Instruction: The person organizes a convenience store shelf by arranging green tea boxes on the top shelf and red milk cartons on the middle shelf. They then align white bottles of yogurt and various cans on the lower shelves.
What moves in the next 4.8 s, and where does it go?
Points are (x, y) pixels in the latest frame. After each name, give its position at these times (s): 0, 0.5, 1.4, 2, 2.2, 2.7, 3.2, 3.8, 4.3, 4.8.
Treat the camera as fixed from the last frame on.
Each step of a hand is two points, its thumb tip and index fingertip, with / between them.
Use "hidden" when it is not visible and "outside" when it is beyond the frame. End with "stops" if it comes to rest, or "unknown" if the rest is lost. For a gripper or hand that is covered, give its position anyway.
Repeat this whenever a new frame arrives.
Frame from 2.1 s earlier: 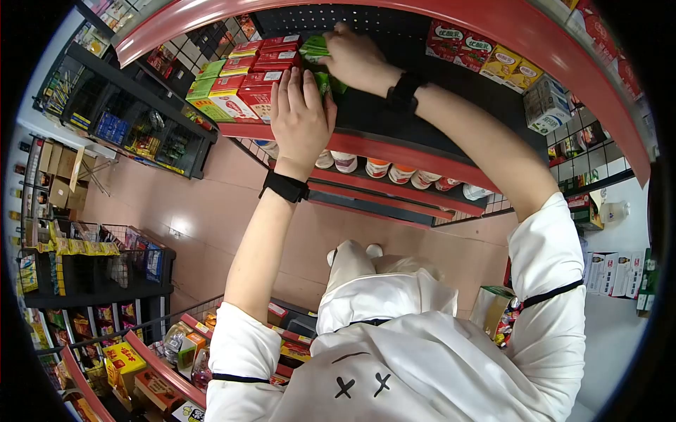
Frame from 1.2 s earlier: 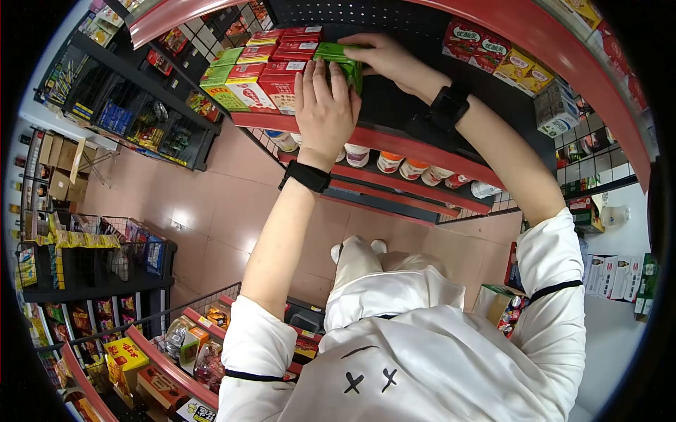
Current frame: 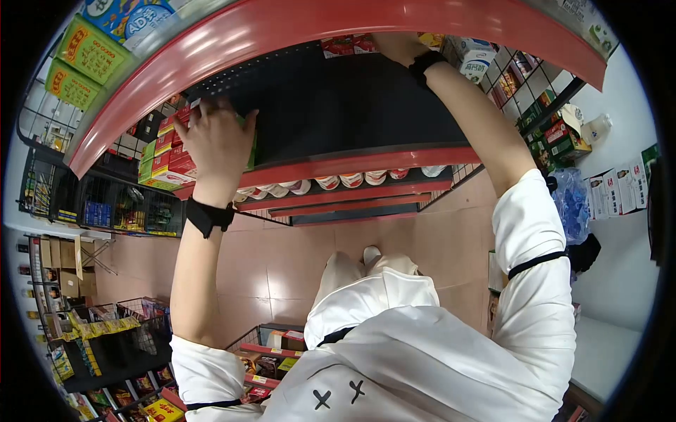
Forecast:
red strawberry drink cartons: (338, 46) (344, 42) (314, 72) (259, 140) (257, 144) (264, 148) (262, 137) stops
red strawberry drink cartons: (364, 44) (365, 41) (362, 40) (279, 107) (272, 111) (266, 115) (249, 114) (244, 107) stops
left hand: (250, 115)/(222, 94) (330, 40)/(328, 12) (303, 71)/(312, 50) (241, 138)/(254, 110) (237, 147)/(247, 116) (258, 144)/(239, 110) (265, 139)/(245, 113) (266, 134)/(250, 112) stops
right hand: (374, 31)/(369, 20) (360, 25)/(360, 12) (365, 30)/(363, 19) (273, 104)/(279, 84) (259, 109)/(262, 90) (260, 103)/(252, 95) (252, 109)/(242, 104) (257, 103)/(243, 100) stops

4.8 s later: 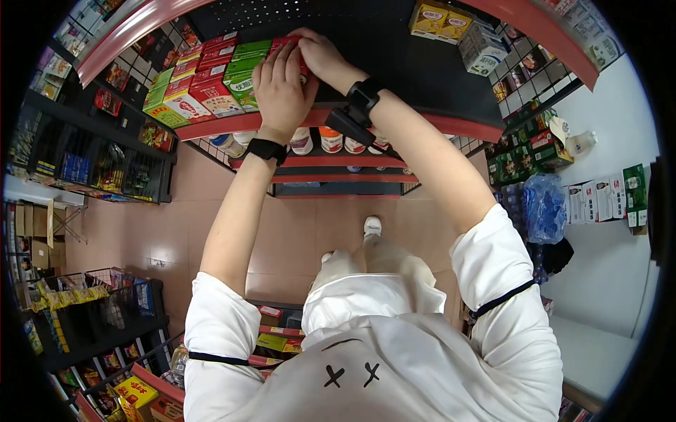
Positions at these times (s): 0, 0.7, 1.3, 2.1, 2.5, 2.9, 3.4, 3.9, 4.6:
red strawberry drink cartons: (303, 70) (283, 72) stops
yellow drink cartons: (427, 19) (427, 19) (432, 36) (370, 68) (331, 81) (352, 79) (322, 64) (323, 62) (356, 71)
yellow drink cartons: (453, 25) (453, 25) (449, 39) (413, 42) (357, 53) (356, 53) (352, 48) (340, 40) (370, 38)
left hand: (313, 74)/(300, 45) (430, 42)/(438, 15) (443, 11)/(437, 2) (364, 62)/(380, 38) (315, 71)/(334, 46) (346, 81)/(355, 47) (356, 81)/(353, 52) stops
right hand: (299, 40)/(287, 37) (433, 19)/(436, 8) (453, 37)/(451, 26) (402, 36)/(404, 17) (338, 47)/(339, 32) (337, 44)/(335, 38) (339, 42)/(329, 40) (326, 45)/(323, 41) (346, 21)/(340, 17)

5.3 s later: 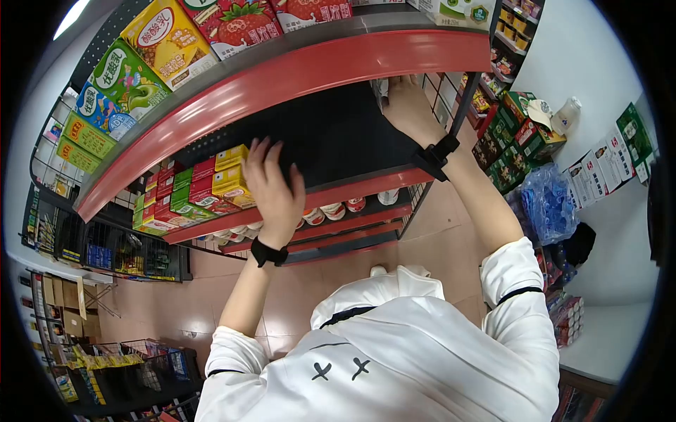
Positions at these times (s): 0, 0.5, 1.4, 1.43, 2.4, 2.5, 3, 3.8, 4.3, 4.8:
white and blue milk carton: (384, 97) (360, 116) (299, 167) (293, 170) (269, 187) stops
white and blue milk carton: (386, 78) (386, 78) (386, 78) (386, 78) (386, 78) (386, 78) (377, 85) (282, 140) (285, 148) (281, 142)
left hand: (288, 166)/(273, 141) (388, 112)/(390, 74) (291, 162)/(287, 140) (285, 165)/(281, 143) (253, 183)/(251, 150) (253, 182)/(252, 150) (253, 181)/(252, 149) (290, 162)/(264, 126) (289, 159)/(268, 130) (283, 159)/(268, 131)
right hand: (386, 95)/(392, 70) (396, 93)/(398, 76) (307, 159)/(302, 136) (301, 163)/(297, 139) (278, 175)/(273, 129) (305, 130)/(307, 92) (385, 74)/(385, 47) (273, 140)/(274, 121) (274, 138)/(269, 133) (330, 55)/(333, 37)

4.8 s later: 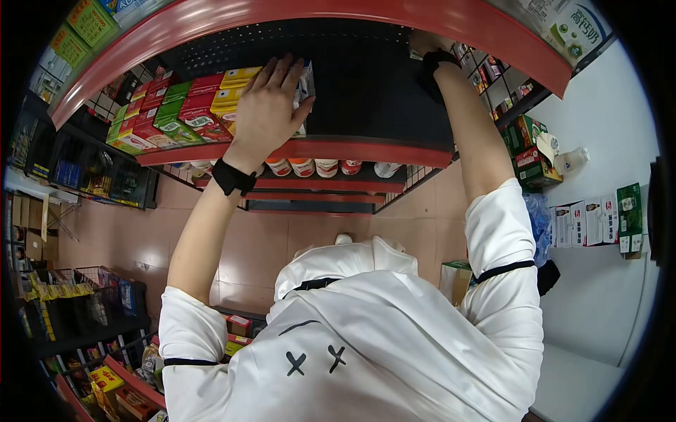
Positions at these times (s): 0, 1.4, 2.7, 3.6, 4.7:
white and blue milk carton: (420, 43) (288, 52) (285, 62) (285, 58) (287, 55)
left hand: (305, 95)/(301, 59) (308, 100)/(297, 64) (304, 100)/(293, 64) (307, 102)/(290, 71) (259, 268)/(261, 262)
right hand: (388, 11)/outside (295, 36)/(295, 39) (296, 55)/(286, 60) (287, 70)/(291, 68) (281, 239)/(282, 239)

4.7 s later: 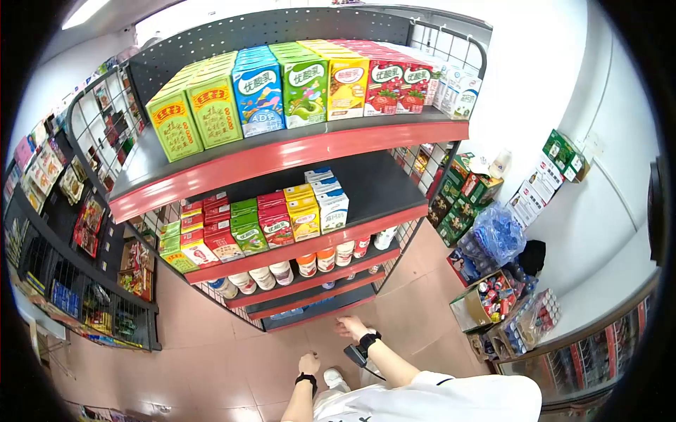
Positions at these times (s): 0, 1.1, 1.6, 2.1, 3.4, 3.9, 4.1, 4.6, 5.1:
left hand: (317, 358)/(315, 354) (296, 395)/(295, 395) (292, 388)/(288, 387) (283, 401)/(283, 401) (291, 391)/(292, 395) (318, 350)/(314, 352) (327, 322)/(312, 317) (329, 289)/(312, 274) (319, 285)/(303, 276)
right hand: (337, 316)/(334, 319) (408, 356)/(408, 358) (406, 341)/(406, 340) (410, 357)/(414, 357) (420, 338)/(422, 338) (446, 334)/(446, 336) (431, 317)/(433, 317) (366, 268)/(371, 251) (356, 273)/(363, 256)

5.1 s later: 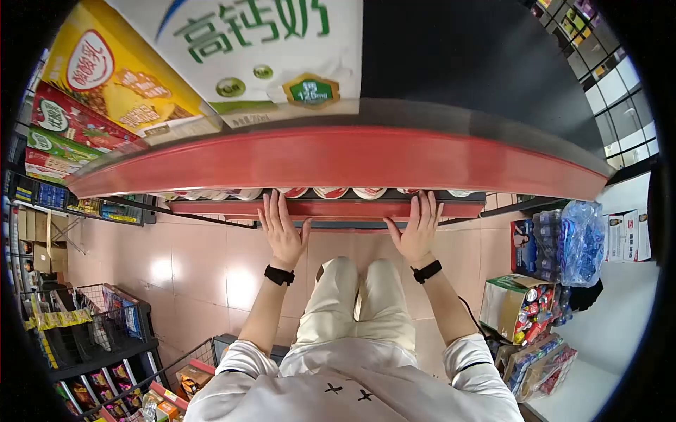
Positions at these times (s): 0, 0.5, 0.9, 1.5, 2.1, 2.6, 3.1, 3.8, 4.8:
left hand: (310, 217)/(280, 193) (305, 207)/(279, 194) (299, 209)/(280, 199) (301, 204)/(280, 195) (299, 212)/(281, 201) (296, 216)/(280, 207) (297, 215)/(282, 207) (295, 210)/(283, 202) (295, 209)/(282, 202)
right hand: (388, 218)/(413, 194) (385, 211)/(416, 195) (393, 209)/(416, 198) stops

